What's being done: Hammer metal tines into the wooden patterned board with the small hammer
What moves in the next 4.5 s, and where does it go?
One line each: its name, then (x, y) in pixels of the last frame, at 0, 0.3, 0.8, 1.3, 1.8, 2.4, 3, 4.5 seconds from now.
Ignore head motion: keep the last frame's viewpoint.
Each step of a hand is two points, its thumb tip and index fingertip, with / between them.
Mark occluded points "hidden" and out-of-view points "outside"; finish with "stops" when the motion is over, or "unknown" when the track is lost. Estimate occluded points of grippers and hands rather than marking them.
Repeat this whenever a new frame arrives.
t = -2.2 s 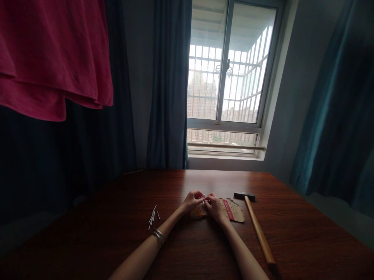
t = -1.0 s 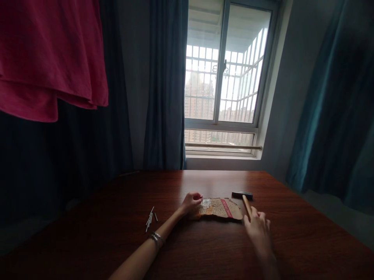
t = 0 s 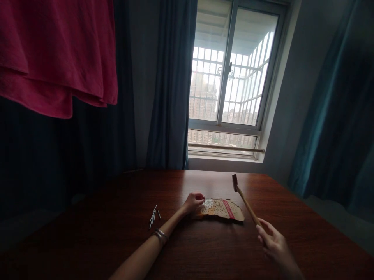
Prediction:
small wooden-handled hammer: (247, 205) (224, 205) (219, 206) (219, 205) (218, 204) (219, 206) (222, 208) (222, 207)
right hand: (258, 225)/(256, 221) (240, 224)/(234, 216) (233, 225)/(228, 218) (232, 225)/(227, 218) (231, 227)/(227, 219) (232, 227)/(226, 220) (233, 227)/(229, 220) (236, 227)/(230, 219)

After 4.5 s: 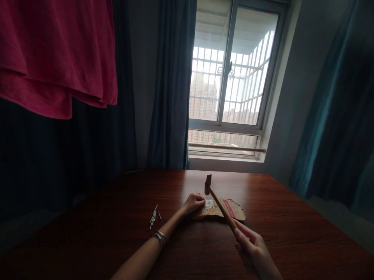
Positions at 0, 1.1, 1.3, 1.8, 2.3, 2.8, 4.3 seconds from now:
small wooden-handled hammer: (223, 209) (269, 220) (275, 223) (274, 223) (272, 217) stops
left hand: (206, 201)/(205, 204) (199, 200)/(205, 201) (197, 199)/(203, 198) (195, 198)/(200, 199) (195, 198)/(200, 199) (196, 197)/(200, 199) (166, 204)/(164, 200)
right hand: (237, 228)/(231, 220) (279, 242)/(282, 236) (286, 245)/(288, 241) (287, 248)/(287, 242) (265, 224)/(264, 217) (215, 202)/(212, 202) (217, 203)/(213, 203)

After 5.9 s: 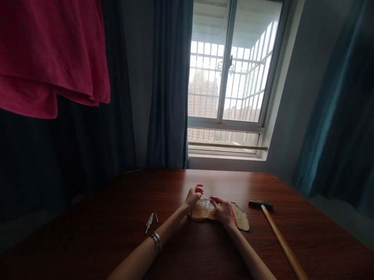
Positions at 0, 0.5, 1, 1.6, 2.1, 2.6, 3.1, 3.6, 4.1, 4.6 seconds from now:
small wooden-handled hammer: (276, 233) (276, 233) (276, 233) (276, 233) (276, 233) (276, 233) (272, 232) (229, 221) (219, 220) (216, 224)
left hand: (201, 195)/(203, 187) (202, 204)/(207, 195) (203, 203)/(207, 196) (210, 202)/(209, 200) (210, 202)/(209, 202) (209, 202)/(209, 202) stops
right hand: (212, 199)/(210, 197) (213, 201)/(209, 199) (212, 202)/(208, 200) (212, 204)/(208, 204) (215, 203)/(211, 198) (283, 253)/(288, 248) (283, 248)/(285, 256) (253, 239)/(247, 227) (239, 237)/(236, 223) (237, 239)/(233, 226)

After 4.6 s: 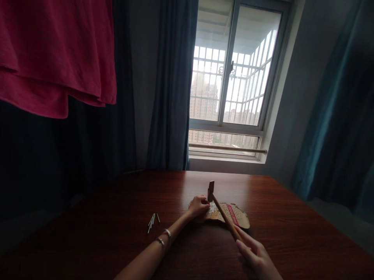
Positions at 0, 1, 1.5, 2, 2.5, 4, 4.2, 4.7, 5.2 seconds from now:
small wooden-handled hammer: (225, 217) (229, 215) (225, 214) (223, 212) (221, 217) (274, 229) (275, 231) (277, 235) (280, 240)
left hand: (209, 205)/(209, 206) (209, 204)/(210, 205) (210, 204)/(210, 206) (210, 204)/(209, 207) (210, 204)/(210, 207) (200, 205)/(207, 204) stops
right hand: (239, 237)/(234, 225) (241, 237)/(237, 226) (236, 234)/(232, 223) (235, 233)/(230, 223) (233, 235)/(228, 225) (285, 255)/(286, 248) unknown

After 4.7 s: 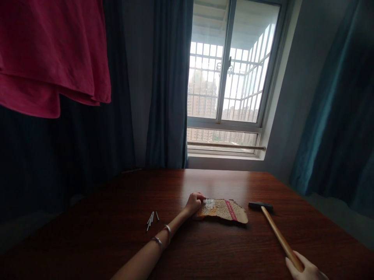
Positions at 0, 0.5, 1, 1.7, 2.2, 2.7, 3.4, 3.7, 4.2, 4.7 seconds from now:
thin metal tine: hidden hidden hidden hidden hidden (158, 213) (208, 205) (211, 205) (217, 198) (211, 198)
left hand: (199, 202)/(206, 202) (199, 202)/(206, 202) (199, 203)/(206, 203) (165, 207)/(168, 207) (156, 216)/(157, 221) (161, 213)/(161, 215) (208, 204)/(209, 204) (211, 205)/(212, 205) (193, 198)/(194, 190) (201, 196)/(202, 186)

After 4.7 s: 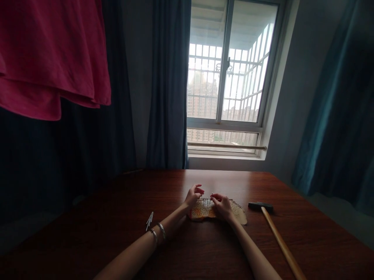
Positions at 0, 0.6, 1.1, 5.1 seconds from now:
small wooden-handled hammer: (277, 234) (277, 234) (277, 234) (225, 215)
left hand: (200, 196)/(201, 187) (204, 200)/(207, 190) (210, 202)/(209, 200) (208, 203)/(209, 203)
right hand: (213, 198)/(210, 197) (212, 201)/(208, 200) (211, 203)/(209, 204) (235, 242)/(232, 234)

